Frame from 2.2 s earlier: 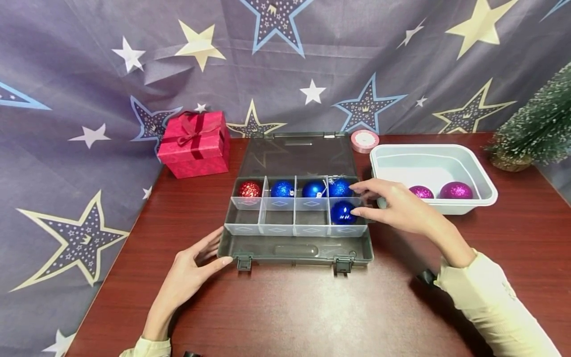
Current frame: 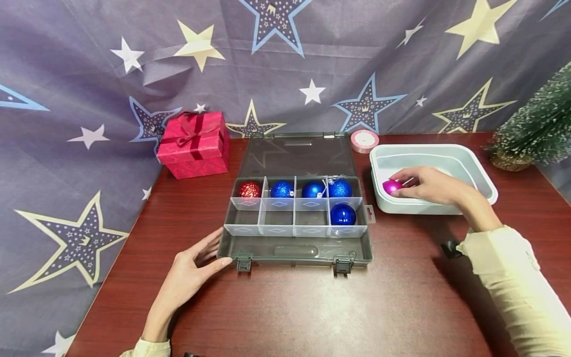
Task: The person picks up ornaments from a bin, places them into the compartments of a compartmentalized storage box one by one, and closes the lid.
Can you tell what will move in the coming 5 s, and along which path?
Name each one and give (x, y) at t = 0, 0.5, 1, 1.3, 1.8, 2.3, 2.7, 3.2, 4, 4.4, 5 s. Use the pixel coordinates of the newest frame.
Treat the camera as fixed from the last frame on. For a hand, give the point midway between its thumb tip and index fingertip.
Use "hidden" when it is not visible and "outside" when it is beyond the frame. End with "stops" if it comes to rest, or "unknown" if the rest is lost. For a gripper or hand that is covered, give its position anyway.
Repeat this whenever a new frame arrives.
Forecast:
smooth magenta ball ornament: (393, 188) (394, 182) (398, 173) (400, 169) (391, 166) (369, 173) (348, 180) (330, 189) (314, 214) stops
right hand: (386, 188) (389, 179) (396, 170) (398, 167) (390, 165) (367, 170) (345, 176) (327, 187) (315, 194) (330, 188) (377, 175)

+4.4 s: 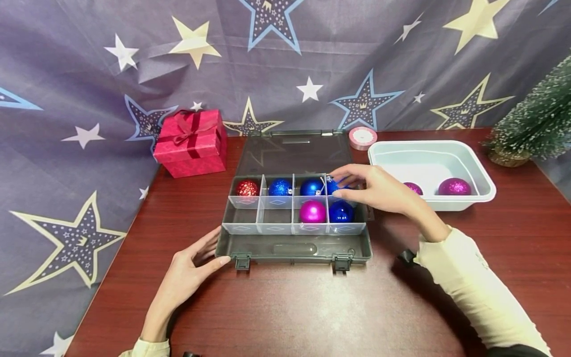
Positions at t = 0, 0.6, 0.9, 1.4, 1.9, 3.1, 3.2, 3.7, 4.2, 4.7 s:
glittery magenta ball ornament: (412, 189) (412, 189) (412, 189) (412, 189) (412, 189) (406, 181) (406, 178) (401, 169) (382, 172) (354, 184)
right hand: (328, 185) (375, 172) (395, 171) (408, 177) (405, 183) (405, 177) (405, 174) (401, 166) (384, 169) (356, 178)

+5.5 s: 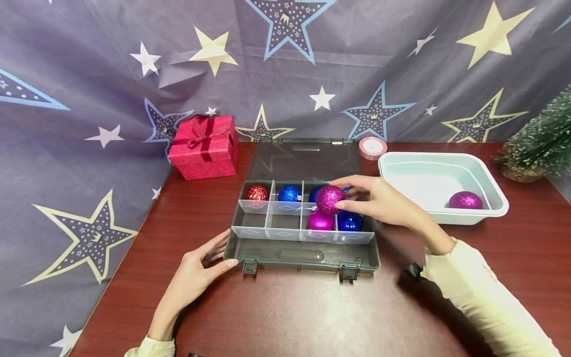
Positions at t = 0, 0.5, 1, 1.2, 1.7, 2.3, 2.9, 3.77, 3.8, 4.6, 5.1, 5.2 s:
glittery magenta ball ornament: (331, 199) (319, 203) (310, 204) (308, 204) (306, 205) (302, 206) (300, 203) (286, 218) stops
right hand: (328, 195) (317, 198) (308, 199) (306, 200) (303, 201) (299, 202) (296, 199) (328, 191) (332, 190) (422, 180) (446, 183) (449, 183)

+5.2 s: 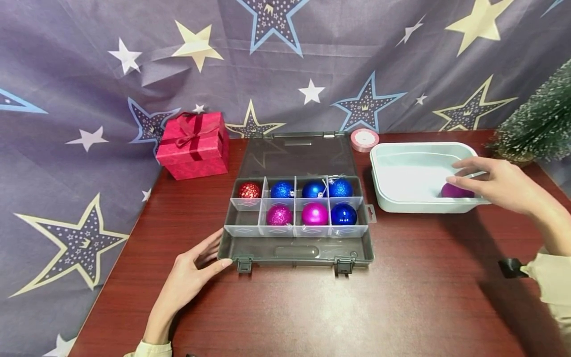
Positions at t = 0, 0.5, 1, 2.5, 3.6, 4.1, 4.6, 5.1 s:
glittery magenta ball ornament: (457, 191) (457, 191) (457, 190) (427, 188) (410, 169) (390, 164) (355, 169) (325, 176)
right hand: (441, 173) (452, 175) (452, 177) (420, 184) (406, 167) (386, 160) (350, 164) (319, 172)

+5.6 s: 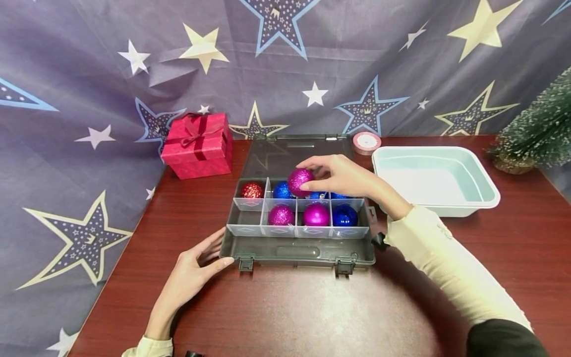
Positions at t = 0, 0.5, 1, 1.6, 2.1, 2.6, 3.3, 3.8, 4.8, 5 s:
glittery magenta ball ornament: (302, 182) (280, 189) (260, 193) (249, 199) (250, 214) stops
right hand: (294, 179) (272, 186) (253, 190) (241, 195) (252, 190) (288, 168) (337, 132) (336, 134) (342, 137) (344, 135)

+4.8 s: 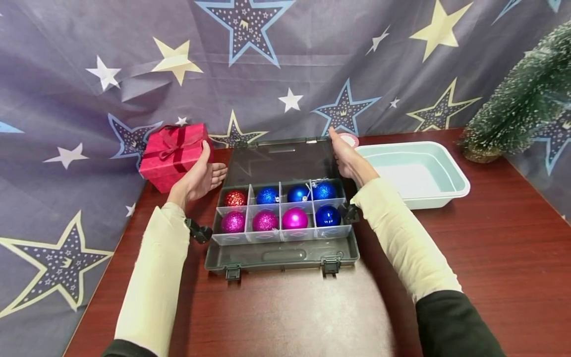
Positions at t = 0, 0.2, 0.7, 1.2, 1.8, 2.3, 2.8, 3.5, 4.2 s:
translucent gray storage box lid: (281, 161) (281, 160) (281, 151) (278, 144) (275, 140) (273, 160) (277, 197) (281, 220) (281, 221)
left hand: (212, 154) (212, 153) (207, 148) (195, 147) (184, 153) (177, 175) (191, 214) (208, 243) (211, 248)
right hand: (320, 140) (322, 137) (329, 133) (330, 129) (345, 127) (352, 156) (355, 195) (345, 229) (344, 236)

